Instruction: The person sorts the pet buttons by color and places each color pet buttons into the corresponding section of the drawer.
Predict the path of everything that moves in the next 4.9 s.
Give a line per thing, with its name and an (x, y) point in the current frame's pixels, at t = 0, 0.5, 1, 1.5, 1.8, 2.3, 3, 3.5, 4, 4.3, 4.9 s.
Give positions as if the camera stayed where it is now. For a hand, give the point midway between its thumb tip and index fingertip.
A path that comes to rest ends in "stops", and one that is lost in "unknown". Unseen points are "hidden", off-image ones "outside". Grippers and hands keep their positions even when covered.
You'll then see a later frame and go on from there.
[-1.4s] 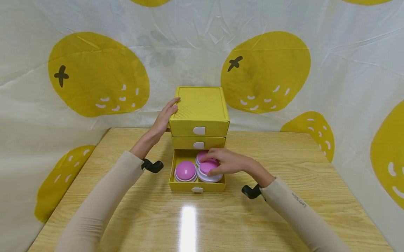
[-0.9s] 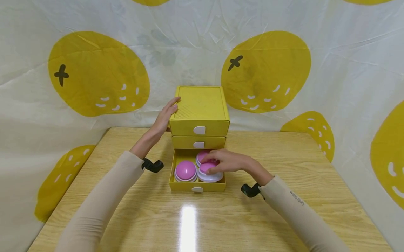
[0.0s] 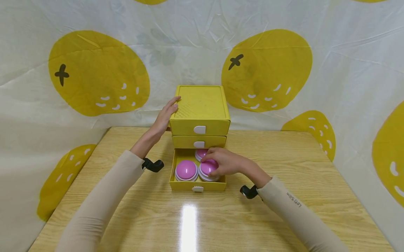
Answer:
right hand: (210, 170) (209, 170) (210, 172) (210, 171) (210, 171) (208, 198) (205, 195) (205, 191) (206, 188) (207, 185) (206, 177)

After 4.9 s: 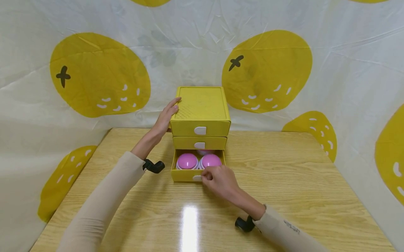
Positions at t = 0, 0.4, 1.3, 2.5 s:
yellow drawer with white pull tab: (199, 169) (199, 165) (199, 158) (200, 155)
right hand: (206, 178) (206, 172) (206, 161) (205, 157)

